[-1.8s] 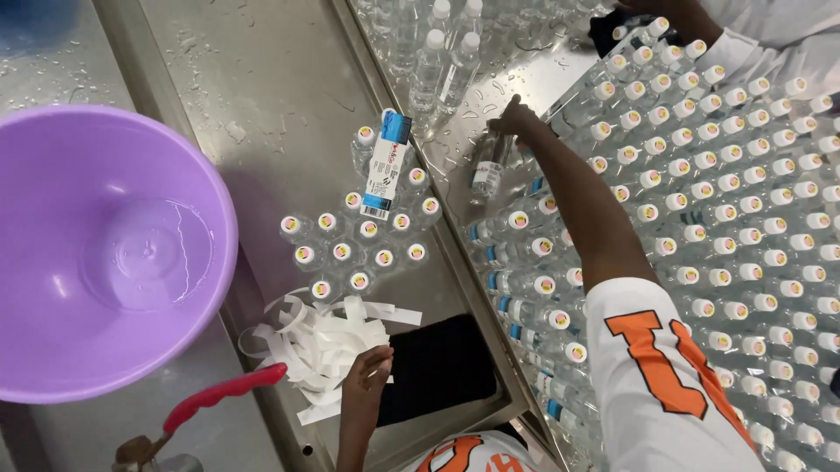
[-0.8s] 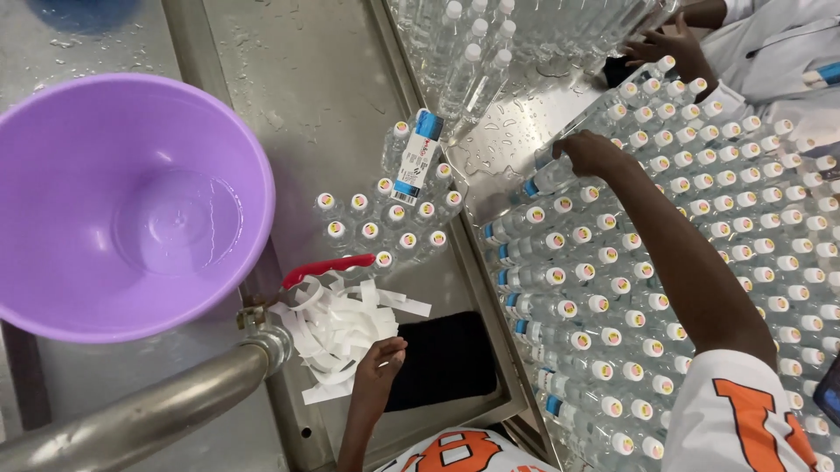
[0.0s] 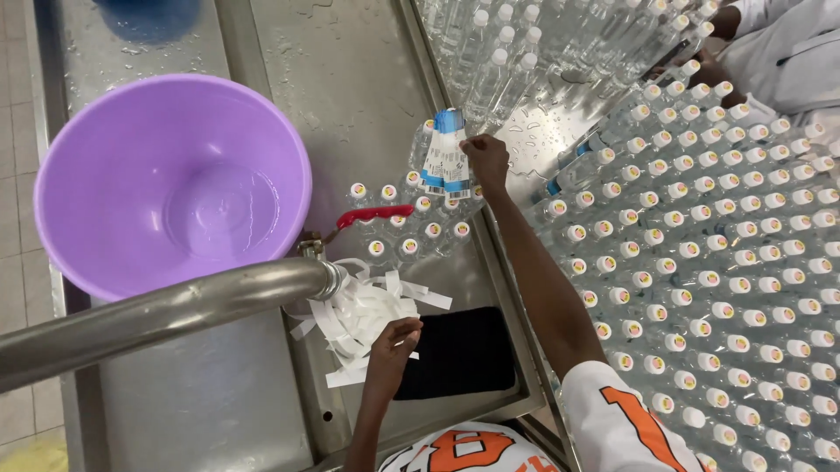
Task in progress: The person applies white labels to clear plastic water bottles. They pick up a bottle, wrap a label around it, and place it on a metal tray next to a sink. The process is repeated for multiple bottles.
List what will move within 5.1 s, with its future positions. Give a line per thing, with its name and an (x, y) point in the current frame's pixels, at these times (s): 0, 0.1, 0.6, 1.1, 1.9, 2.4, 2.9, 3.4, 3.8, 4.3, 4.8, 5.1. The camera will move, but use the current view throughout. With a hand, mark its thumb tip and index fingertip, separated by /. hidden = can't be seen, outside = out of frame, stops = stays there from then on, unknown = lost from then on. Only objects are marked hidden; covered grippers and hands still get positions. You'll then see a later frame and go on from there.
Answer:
clear plastic water bottle: (407, 252) (407, 252) (408, 253) (408, 254) (481, 343) (439, 333) (457, 338) stops
white and blue label: (454, 155) (459, 155) (422, 256) (393, 348) (417, 359) (427, 363) (438, 376) (443, 364) (444, 370) (449, 375) (451, 372) (424, 360)
left hand: (416, 333)/(418, 323) (416, 330)/(418, 318) (397, 313)/(396, 297) (382, 338)/(378, 327) (411, 350)/(401, 334) (417, 353)/(404, 335) (431, 367)/(431, 351) (424, 363)/(428, 358) (431, 365)/(430, 358) (441, 372)/(442, 357) (438, 371)/(441, 356) (402, 359)/(397, 343)
right hand: (461, 143)/(464, 144) (470, 142)/(469, 140) (426, 251)/(424, 250) (401, 268)/(414, 237) (475, 316)/(490, 301) (434, 362)/(447, 331) (440, 374)/(445, 354) (440, 377)/(451, 353) (434, 377)/(438, 354) (457, 355)/(449, 357) (462, 354)/(458, 360) (475, 381)/(476, 390)

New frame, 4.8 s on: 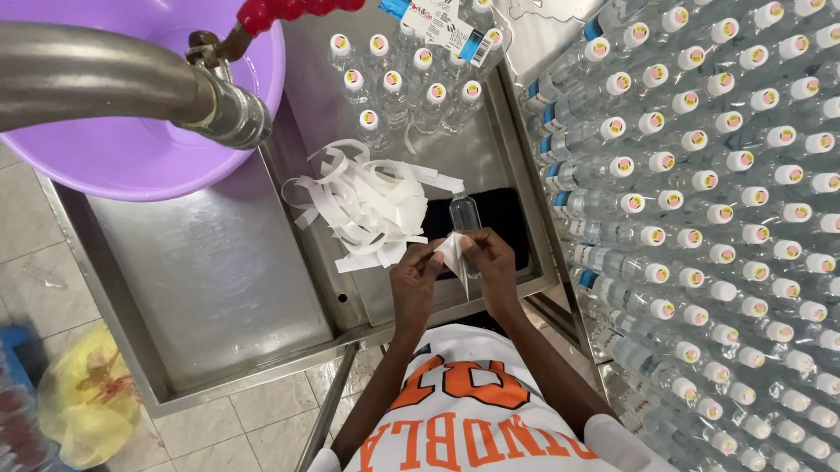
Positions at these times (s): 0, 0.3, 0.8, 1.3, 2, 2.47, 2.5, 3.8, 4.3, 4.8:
white and blue label: (453, 253) (424, 242) (474, 265) (488, 280) (515, 243) (519, 219) (510, 219) (477, 257) stops
white backing paper strip: hidden (460, 259) (483, 290) (450, 260) (416, 229) hidden hidden hidden hidden hidden
left hand: (439, 253)/(443, 238) (400, 241)/(394, 225) (460, 253)/(456, 236) (477, 265)/(489, 270) (359, 205)/(375, 216) (447, 224)/(439, 204) (472, 237)/(465, 214) (462, 263)/(454, 264) (463, 263)/(455, 263) (463, 256)/(452, 255)
right hand: (464, 234)/(461, 241) (479, 262)/(481, 271) (492, 253)/(490, 251) (501, 274)/(492, 270) (578, 255)/(565, 251) (543, 222)/(532, 220) (534, 221)/(523, 219) (494, 244)/(497, 250) (493, 247)/(497, 251) (477, 251)/(500, 245)

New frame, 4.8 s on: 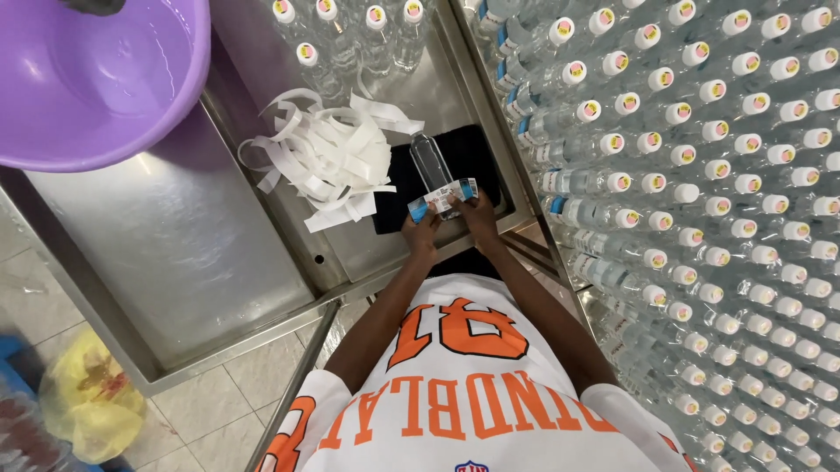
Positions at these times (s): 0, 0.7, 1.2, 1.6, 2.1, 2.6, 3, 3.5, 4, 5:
clear plastic water bottle: (432, 167) (422, 175) (407, 166) (463, 170) (481, 141) (454, 106) outside outside outside hidden
white and blue label: (442, 199) (453, 177) (442, 180) (400, 186) (436, 139) (423, 140) outside hidden hidden hidden
left hand: (433, 202)/(422, 204) (406, 137)/(393, 143) (428, 131)/(394, 134) (478, 183)/(440, 115) (458, 166)/(434, 129) (457, 163)/(422, 122) (379, 149)/(362, 128) (395, 162)/(387, 143) (392, 154)/(387, 142) (386, 150)/(385, 143)
right hand: (442, 191)/(468, 186) (456, 194)/(486, 161) (435, 188)/(441, 154) (441, 190)/(467, 119) (502, 141)/(532, 107) (486, 125)/(468, 58) outside outside (407, 65)/(418, 3) (437, 60)/(447, 59)

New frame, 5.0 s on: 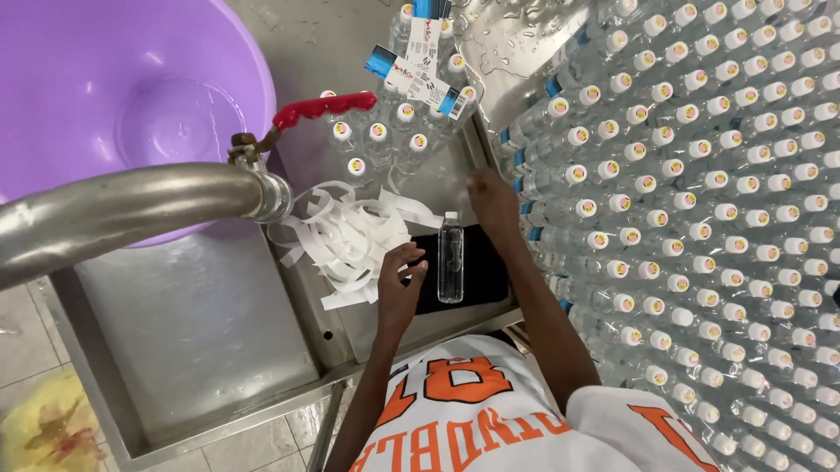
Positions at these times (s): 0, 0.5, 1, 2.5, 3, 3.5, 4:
white and blue label: (416, 81) (424, 168) (433, 260) (431, 264) (465, 282) (466, 294) (458, 280)
white backing paper strip: hidden hidden hidden (461, 305) (461, 330) (434, 287) (420, 270)
left hand: (424, 260)/(423, 252) (419, 256)/(416, 249) (392, 258)/(388, 247) (416, 260)/(415, 254) (465, 278)/(459, 263) (465, 283)/(476, 274) (392, 255)/(409, 263)
right hand: (469, 179)/(476, 178) (465, 115)/(457, 106) (477, 275)/(478, 255) (517, 294)/(535, 303) (486, 281)/(487, 266) (481, 291)/(485, 285) (497, 287)/(495, 290)

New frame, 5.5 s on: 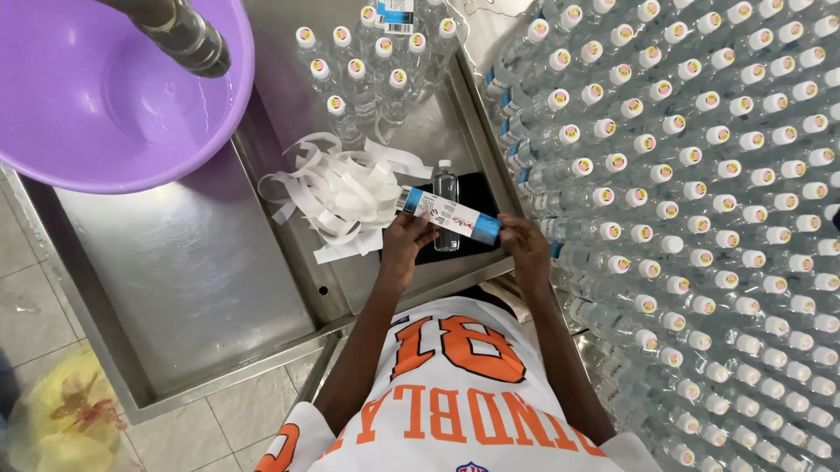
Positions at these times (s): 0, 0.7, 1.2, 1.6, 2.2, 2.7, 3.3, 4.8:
clear plastic water bottle: (446, 201) (446, 201) (446, 201) (446, 201) (446, 201) (448, 201) (447, 217) (509, 199)
white and blue label: (450, 216) (469, 222) (452, 232) (447, 234) (445, 234) (446, 224) (466, 218) (462, 197)
left hand: (427, 213)/(425, 217) (450, 236)/(448, 237) (432, 231)/(426, 238) (430, 235)/(423, 241) (429, 236)/(422, 240) (431, 229)/(426, 234) (422, 177)/(405, 176) (482, 224)/(458, 180)
right hand: (504, 230)/(505, 221) (474, 223)/(476, 225) (466, 231)/(469, 237) (459, 230)/(464, 241) (454, 232)/(461, 241) (444, 226)/(463, 221) (469, 233)/(507, 205) (521, 190)/(545, 178)

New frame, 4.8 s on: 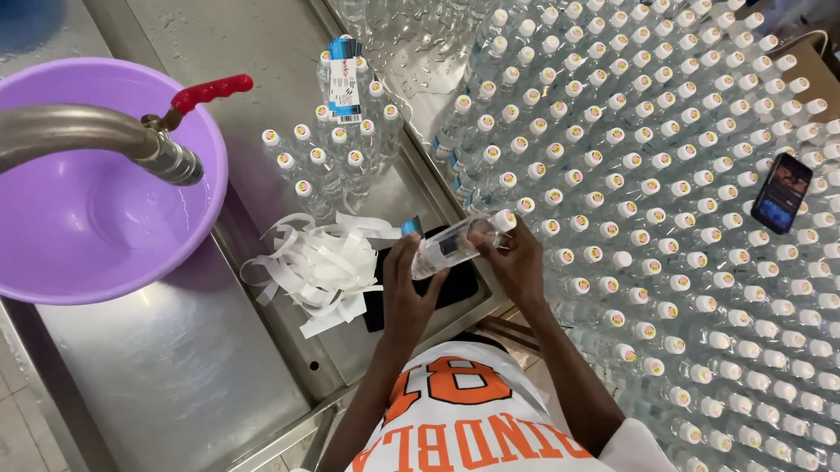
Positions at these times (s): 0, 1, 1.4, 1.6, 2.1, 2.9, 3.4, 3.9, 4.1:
clear plastic water bottle: (457, 244) (442, 145) (451, 62) (456, 75) (463, 79) hidden hidden hidden hidden
clear plastic water bottle: (390, 128) (390, 128) (390, 128) (390, 128) (388, 124) (436, 256) (399, 271) (402, 260) (402, 260)
white and blue label: (423, 250) (408, 182) (446, 84) (446, 94) hidden hidden hidden hidden hidden
left hand: (446, 271)/(415, 237) (403, 262)/(368, 237) (377, 262)/(361, 244) (371, 264)/(357, 248) (382, 264)/(370, 247) (379, 261)/(372, 250) (377, 260)/(374, 250) (369, 255)/(364, 248) (363, 253)/(360, 247)
right hand: (472, 235)/(491, 222) (459, 146)/(463, 101) (445, 60)/(454, 30) (459, 82)/(457, 62) (404, 138)/(387, 109) (413, 235)/(432, 214) (391, 289)/(401, 255) (365, 129)/(357, 112) (357, 124)/(348, 113)

